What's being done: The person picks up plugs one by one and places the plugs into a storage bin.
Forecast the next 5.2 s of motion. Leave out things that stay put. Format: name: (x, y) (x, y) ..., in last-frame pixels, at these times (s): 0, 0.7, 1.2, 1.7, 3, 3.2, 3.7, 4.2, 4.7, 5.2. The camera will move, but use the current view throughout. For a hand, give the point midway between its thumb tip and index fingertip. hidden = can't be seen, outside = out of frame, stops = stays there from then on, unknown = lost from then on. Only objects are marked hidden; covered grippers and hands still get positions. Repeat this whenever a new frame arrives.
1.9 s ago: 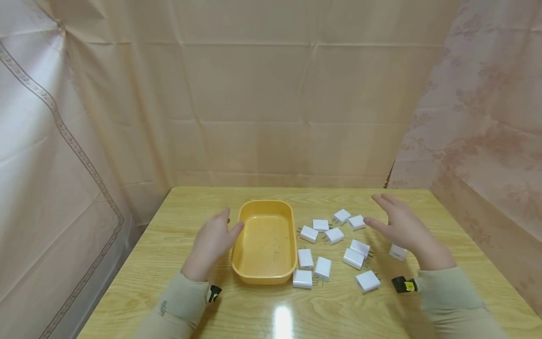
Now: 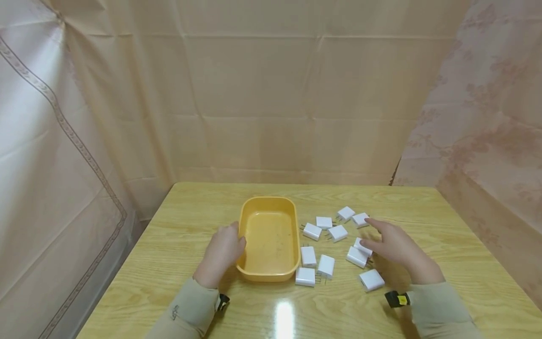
white charger plug: (362, 248) (362, 248) (362, 244) (363, 243) (364, 242) (365, 241) (370, 237) (375, 226) (374, 220) (370, 220)
right hand: (362, 230) (364, 238) (362, 240) (363, 244) (364, 243) (365, 242) (370, 237) (375, 226) (374, 220) (369, 221)

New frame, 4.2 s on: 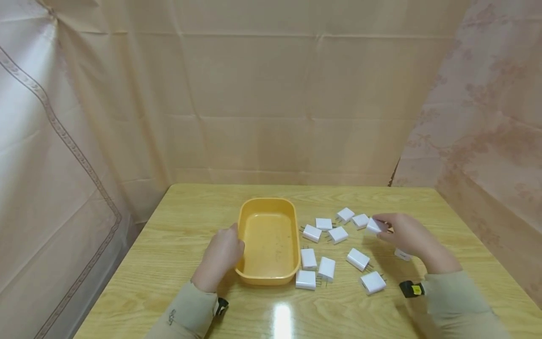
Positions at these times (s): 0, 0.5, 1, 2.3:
white charger plug: (376, 227) (375, 221) (371, 221) (333, 221)
right hand: (376, 227) (374, 221) (369, 222) (333, 221)

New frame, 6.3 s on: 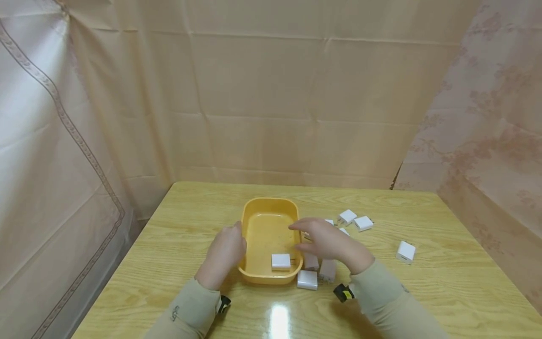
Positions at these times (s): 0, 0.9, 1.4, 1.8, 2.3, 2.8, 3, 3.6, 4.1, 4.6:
right hand: (293, 238) (326, 231) (345, 231) (355, 232) (356, 235) (356, 241) (355, 244) (351, 249) (351, 253) (351, 257)

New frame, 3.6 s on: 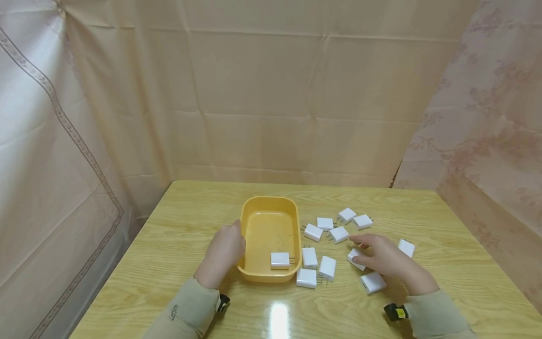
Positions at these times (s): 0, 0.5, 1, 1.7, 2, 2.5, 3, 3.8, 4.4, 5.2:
white charger plug: (357, 259) (357, 258) (357, 258) (358, 257) (358, 256) (358, 250) (359, 238) (355, 233) (340, 231) (311, 229)
right hand: (351, 248) (350, 251) (350, 255) (351, 255) (351, 254) (352, 247) (353, 236) (348, 231) (334, 230) (306, 227)

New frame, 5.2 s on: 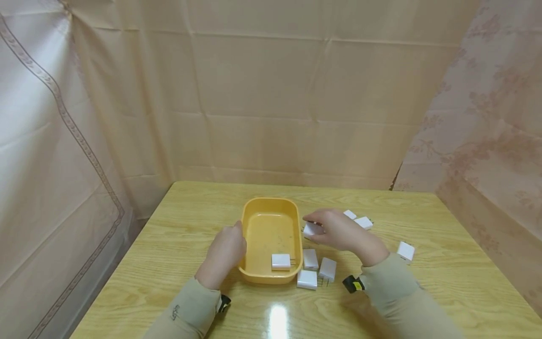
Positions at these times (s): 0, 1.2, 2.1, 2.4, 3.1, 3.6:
white charger plug: (312, 230) (288, 237) (283, 240) (283, 242) (277, 232) (277, 232)
right hand: (306, 229) (282, 237) (278, 240) (278, 240) (281, 238) (301, 229)

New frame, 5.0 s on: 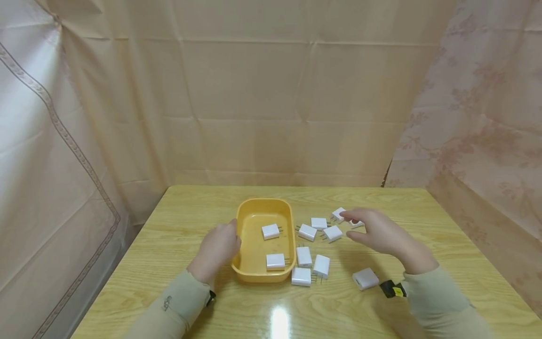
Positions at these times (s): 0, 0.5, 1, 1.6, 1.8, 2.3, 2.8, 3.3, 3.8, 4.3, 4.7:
white charger plug: (366, 278) (366, 278) (366, 278) (366, 278) (366, 278) (366, 278) (365, 278) (363, 268) (362, 267) (363, 266) (363, 263)
right hand: (344, 224) (348, 226) (351, 231) (353, 241) (353, 244) (352, 255) (353, 262) (352, 255) (352, 262) stops

